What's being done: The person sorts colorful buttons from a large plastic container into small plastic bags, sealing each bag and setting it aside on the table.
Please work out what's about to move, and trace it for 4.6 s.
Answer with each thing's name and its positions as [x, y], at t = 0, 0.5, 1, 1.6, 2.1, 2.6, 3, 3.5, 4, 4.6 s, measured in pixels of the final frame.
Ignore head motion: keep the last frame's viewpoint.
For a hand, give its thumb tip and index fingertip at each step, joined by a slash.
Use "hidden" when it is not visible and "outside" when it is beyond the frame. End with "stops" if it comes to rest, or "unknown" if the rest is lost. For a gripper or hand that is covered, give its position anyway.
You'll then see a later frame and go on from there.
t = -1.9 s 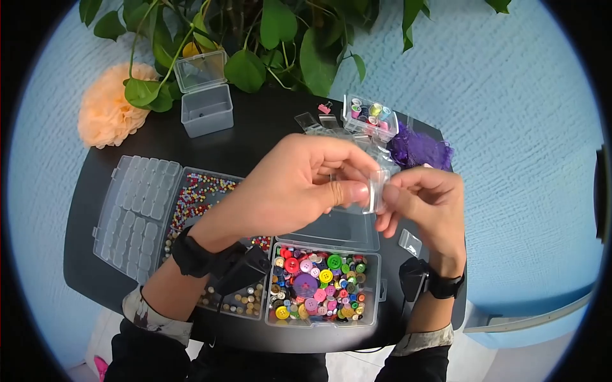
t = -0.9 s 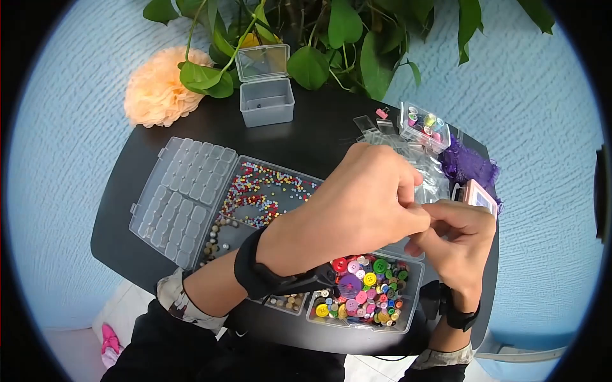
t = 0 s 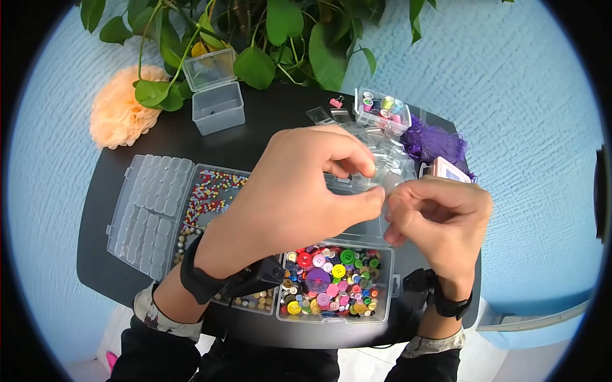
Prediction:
small clear zip bag: [387, 194] [393, 200] [393, 202] [373, 150] [388, 159] [389, 172] [399, 169] [387, 189] [380, 195] [393, 231]
left hand: [369, 198]/[363, 181] [381, 212]/[374, 196] [363, 205]/[377, 190] [364, 150]/[356, 140] [374, 154]/[373, 146] [382, 169]/[393, 161] [388, 183]/[398, 174] [359, 201]/[362, 196] [352, 212]/[377, 203] [324, 235]/[330, 233]
right hand: [395, 207]/[392, 203] [393, 213]/[392, 211] [392, 206]/[391, 200] [359, 199]/[381, 133] [386, 178]/[392, 134] [401, 185]/[391, 140] [383, 184]/[399, 141] [373, 204]/[382, 167] [369, 213]/[371, 176] [381, 246]/[388, 213]

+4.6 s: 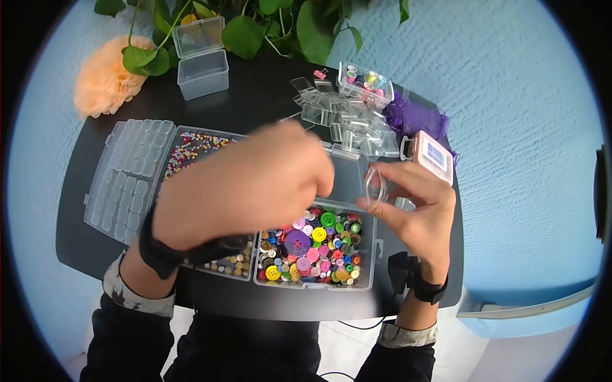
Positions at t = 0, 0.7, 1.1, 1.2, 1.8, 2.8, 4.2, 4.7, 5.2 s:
small clear zip bag: [377, 186] [362, 193] [356, 194] [354, 199] [344, 213] [344, 210] [362, 187] [360, 191] [355, 203]
bunch of green, pink and yellow buttons: hidden [325, 238] [326, 208] [329, 202] [322, 197] [322, 193] hidden hidden hidden
left hand: [305, 186]/[311, 186] [322, 244]/[328, 236] [331, 226]/[335, 220] [334, 219]/[334, 214] [335, 214]/[335, 202] [341, 218]/[330, 195] [309, 268]/[332, 258] [322, 250]/[325, 241] [350, 209]/[350, 200]
right hand: [364, 202]/[371, 166] [349, 211]/[356, 175] [346, 212]/[351, 175] [347, 217]/[351, 181] [330, 227]/[338, 190] [330, 223]/[339, 193] [349, 202]/[363, 171] [347, 207]/[361, 173] [340, 219]/[348, 188]

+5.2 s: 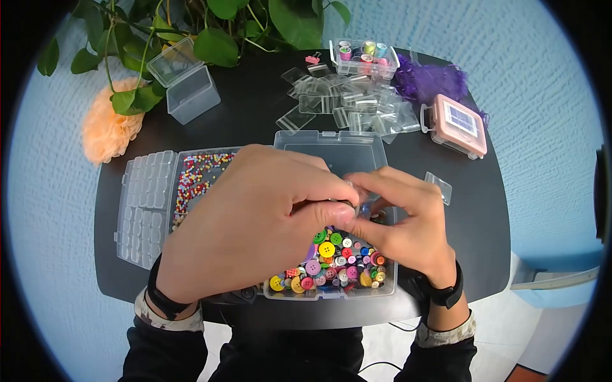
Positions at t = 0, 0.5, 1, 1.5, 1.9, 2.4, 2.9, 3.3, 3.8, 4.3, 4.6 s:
small clear zip bag: [361, 201] [350, 207] [346, 210] [345, 213] [343, 217] [345, 215] [346, 212] [422, 148] [415, 143] [408, 144] [405, 145]
bunch of small brown and white buttons: [342, 205] [321, 196] [323, 199] [314, 198] [313, 195] [331, 207] [349, 211] [426, 156] hidden hidden hidden
left hand: [343, 215]/[344, 203] [331, 214]/[332, 198] [330, 208]/[323, 199] [325, 212]/[329, 195] [320, 212]/[324, 198] [324, 217]/[326, 203] [325, 206]/[331, 191] [351, 157]/[355, 140] [364, 150]/[358, 147] [360, 148]/[361, 140] [360, 141]/[363, 141]
right hand: [346, 220]/[348, 184] [339, 224]/[342, 188] [337, 227]/[340, 191] [336, 228]/[338, 194] [331, 239]/[330, 197] [331, 235]/[334, 196] [333, 231]/[337, 195] [404, 165]/[421, 134] [402, 160]/[421, 130] [397, 163]/[413, 133] [393, 163]/[408, 135]

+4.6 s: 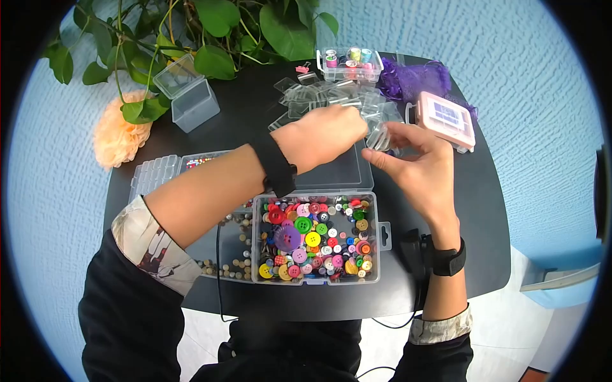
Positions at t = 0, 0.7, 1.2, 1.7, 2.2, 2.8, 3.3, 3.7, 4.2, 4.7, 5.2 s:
small clear zip bag: [381, 138] [376, 144] [364, 152] [357, 158] [347, 159] [353, 154] [349, 155] [347, 169] [344, 167] [347, 187] [339, 189]
bunch of small brown and white buttons: hidden hidden [369, 159] [361, 163] [351, 163] [351, 161] [350, 164] [349, 172] [347, 183] [346, 194] [338, 194]
left hand: [343, 141]/[346, 140] [338, 136]/[331, 132] [348, 148]/[347, 144] [332, 161]/[344, 148] [322, 159]/[334, 147] [319, 145]/[325, 135] [316, 165]/[320, 154] [316, 175]/[319, 163] [330, 167]/[323, 142] [334, 178]/[325, 149] [327, 175]/[334, 152]
right hand: [369, 156]/[384, 129] [364, 160]/[379, 132] [346, 166]/[360, 132] [339, 171]/[354, 138] [332, 176]/[346, 133] [354, 159]/[349, 147] [342, 169]/[337, 151] [343, 174]/[342, 156] [346, 167]/[346, 155] [347, 182]/[350, 176] [346, 181]/[350, 180]

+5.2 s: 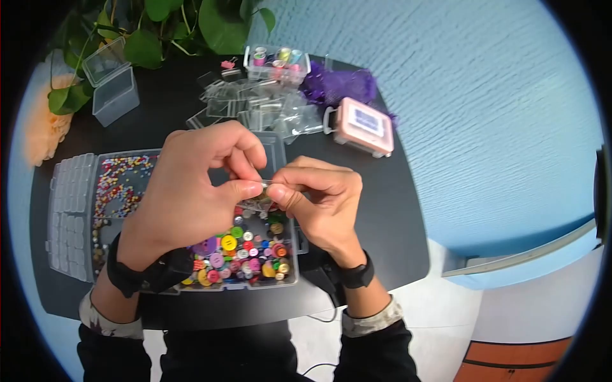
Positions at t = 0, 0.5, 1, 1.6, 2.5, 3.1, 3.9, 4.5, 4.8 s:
small clear zip bag: [260, 196] [367, 185] hidden hidden [367, 178] stops
small clear zip bag: hidden [331, 185] [331, 185] [331, 160] [231, 184] [241, 170] [250, 173] [242, 170] [237, 168]
bunch of small brown and white buttons: [259, 201] [364, 188] hidden hidden [366, 175] stops
left hand: [249, 182]/[257, 160] [229, 169]/[238, 150] [215, 171]/[219, 158] [209, 161]/[216, 152] [216, 166]/[240, 172] [232, 175]/[243, 145] [243, 168]/[251, 141] [241, 165]/[245, 132] [236, 162]/[244, 138]
right hand: [267, 188]/[272, 187] [387, 182]/[378, 185] [352, 196]/[364, 175] [340, 172]/[342, 165] [245, 200]/[247, 138] [257, 173]/[256, 151] [255, 175]/[257, 163] [256, 180]/[257, 163] [242, 192]/[252, 132]

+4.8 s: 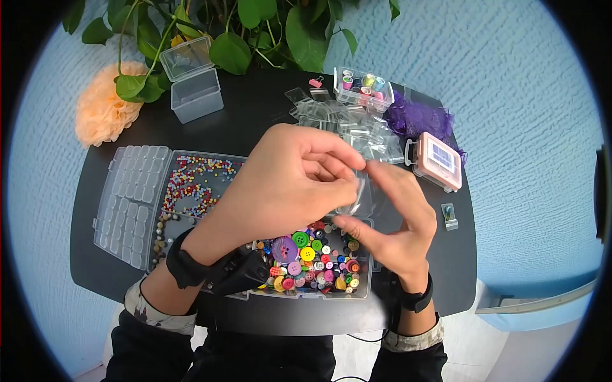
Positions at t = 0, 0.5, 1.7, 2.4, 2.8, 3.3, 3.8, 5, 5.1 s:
small clear zip bag: [352, 196] [358, 196] [366, 179] [363, 166] [373, 168] [364, 182] [359, 189] [371, 195] [365, 196]
left hand: [352, 191]/[357, 168] [345, 201]/[349, 189] [343, 193]/[343, 184] [339, 177]/[340, 177] [342, 174]/[341, 182] [345, 189]/[336, 189] [341, 181]/[338, 172] [315, 277]/[343, 266] [315, 270]/[335, 262]
right hand: [343, 216]/[367, 165] [344, 214]/[360, 172] [357, 203]/[353, 153] [359, 188]/[372, 143] [353, 193]/[376, 144] [346, 203]/[357, 159] [343, 208]/[347, 168] [357, 211]/[375, 173] [352, 212]/[370, 174]

